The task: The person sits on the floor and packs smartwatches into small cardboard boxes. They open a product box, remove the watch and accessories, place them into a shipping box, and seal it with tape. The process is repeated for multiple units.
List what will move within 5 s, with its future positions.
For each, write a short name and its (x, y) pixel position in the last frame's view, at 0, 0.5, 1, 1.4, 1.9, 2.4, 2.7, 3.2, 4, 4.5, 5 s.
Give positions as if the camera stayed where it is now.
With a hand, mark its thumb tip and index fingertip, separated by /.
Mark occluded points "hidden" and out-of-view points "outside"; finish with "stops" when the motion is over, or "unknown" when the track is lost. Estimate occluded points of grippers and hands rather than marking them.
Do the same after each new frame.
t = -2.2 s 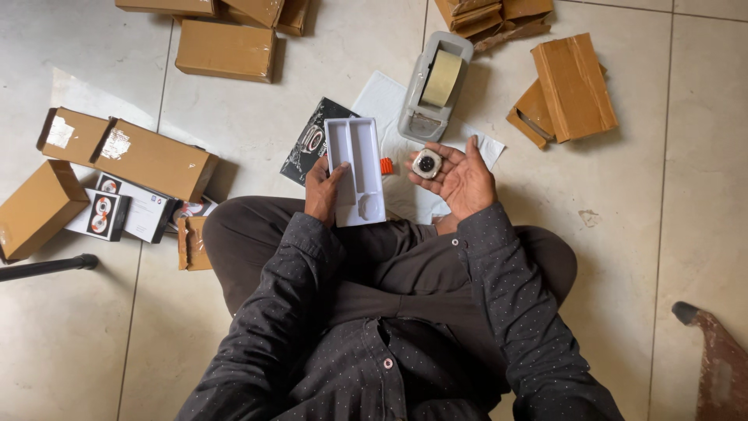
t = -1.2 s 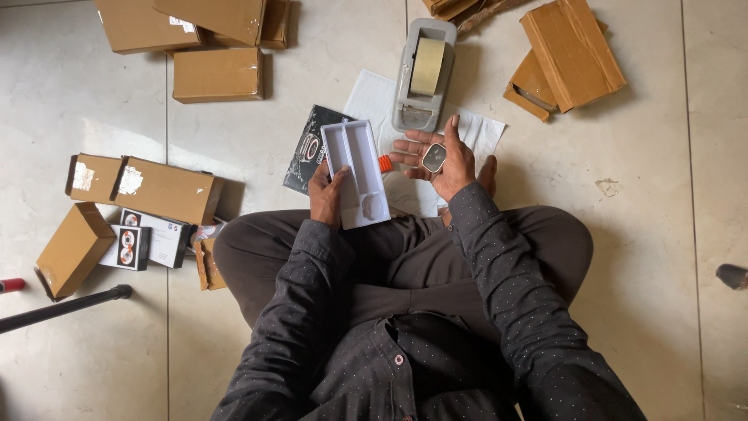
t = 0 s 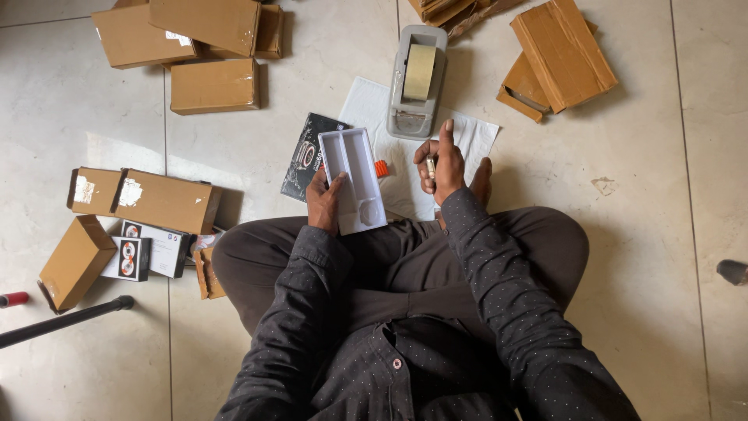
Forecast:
white plastic packaging tray: (353, 180) (353, 179) (357, 181) (363, 181) (362, 180) (361, 177) (361, 178) (357, 174) (352, 170) (345, 166) (351, 158)
smartwatch body: (431, 168) (418, 164) (409, 172) (398, 166) (415, 148) (414, 151) (411, 146) (403, 166) (376, 195) (367, 191) (373, 189)
right hand: (454, 122)/(421, 161) (418, 137)/(415, 150) (404, 160)/(402, 159) (402, 160)/(406, 146) (421, 146)/(423, 133) (435, 135)/(418, 131) (462, 126)/(416, 131) (409, 153)/(401, 151) (374, 186)/(379, 183) (377, 182)/(382, 170) (372, 189)/(376, 175)

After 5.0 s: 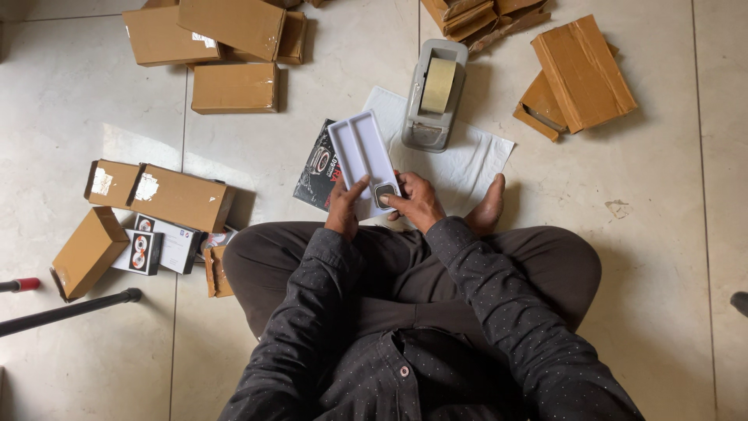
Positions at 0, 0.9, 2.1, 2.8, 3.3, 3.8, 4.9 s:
white plastic packaging tray: (365, 164) (287, 151) (335, 162) (374, 180) (390, 188) (375, 177) (405, 203)
smartwatch body: (385, 195) (319, 178) (354, 198) (386, 218) (396, 226) (389, 213) (394, 240)
long orange watch strap: (385, 180) (369, 188) (428, 175) (415, 168) (405, 180) (386, 165) (419, 204)
short orange watch strap: hidden hidden (423, 205) hidden hidden (424, 184) (429, 169)
left hand: (364, 177)/(363, 170) (298, 173)/(293, 162) (322, 172)/(333, 173) (362, 185)/(370, 196) (376, 193)/(383, 199) (357, 182)/(371, 186) (391, 201)/(397, 204)
right hand: (383, 196)/(388, 182) (394, 185)/(388, 172) (419, 191)/(435, 184) (417, 168)/(423, 164) (405, 178)/(415, 181) (431, 158)/(434, 168) (428, 174)/(432, 166)

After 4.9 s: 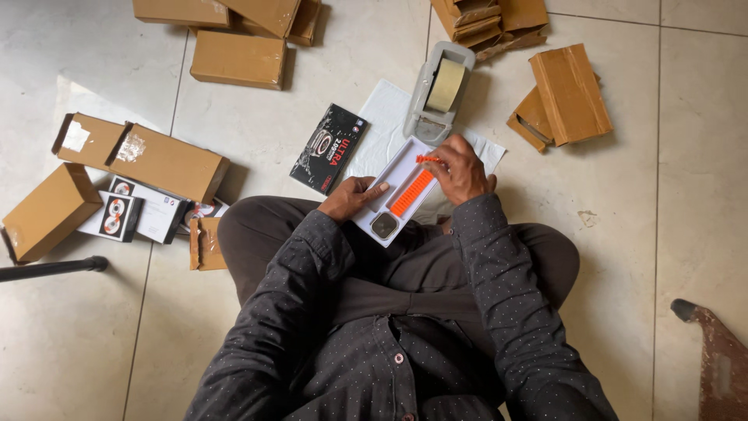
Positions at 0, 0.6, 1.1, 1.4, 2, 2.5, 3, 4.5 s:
white plastic packaging tray: (399, 191) (401, 163) (388, 156) (388, 154) (392, 164) (410, 187) (402, 163) (319, 136)
smartwatch body: (383, 226) (365, 141) (368, 125) (366, 125) (375, 131) (404, 149) (385, 131) (286, 127)
long orange watch strap: (411, 193) (410, 178) (385, 173) (384, 173) (401, 172) (407, 173) (414, 174) (338, 136)
short orange watch strap: (428, 160) (447, 163) (426, 179) (412, 183) (423, 166) (418, 208) (455, 177) (334, 133)
left hand: (388, 187)/(388, 191) (330, 131)/(365, 134) (377, 160)/(382, 157) (375, 159)/(380, 154) (376, 164)/(383, 164) (393, 179)/(397, 178) (384, 162)/(391, 164) (312, 151)/(313, 151)
right hand: (427, 165)/(430, 158) (435, 163)/(436, 162) (416, 174)/(423, 175) (404, 180)/(403, 170) (406, 177)/(411, 175) (415, 191)/(422, 192) (457, 171)/(455, 167) (522, 166)/(519, 150)

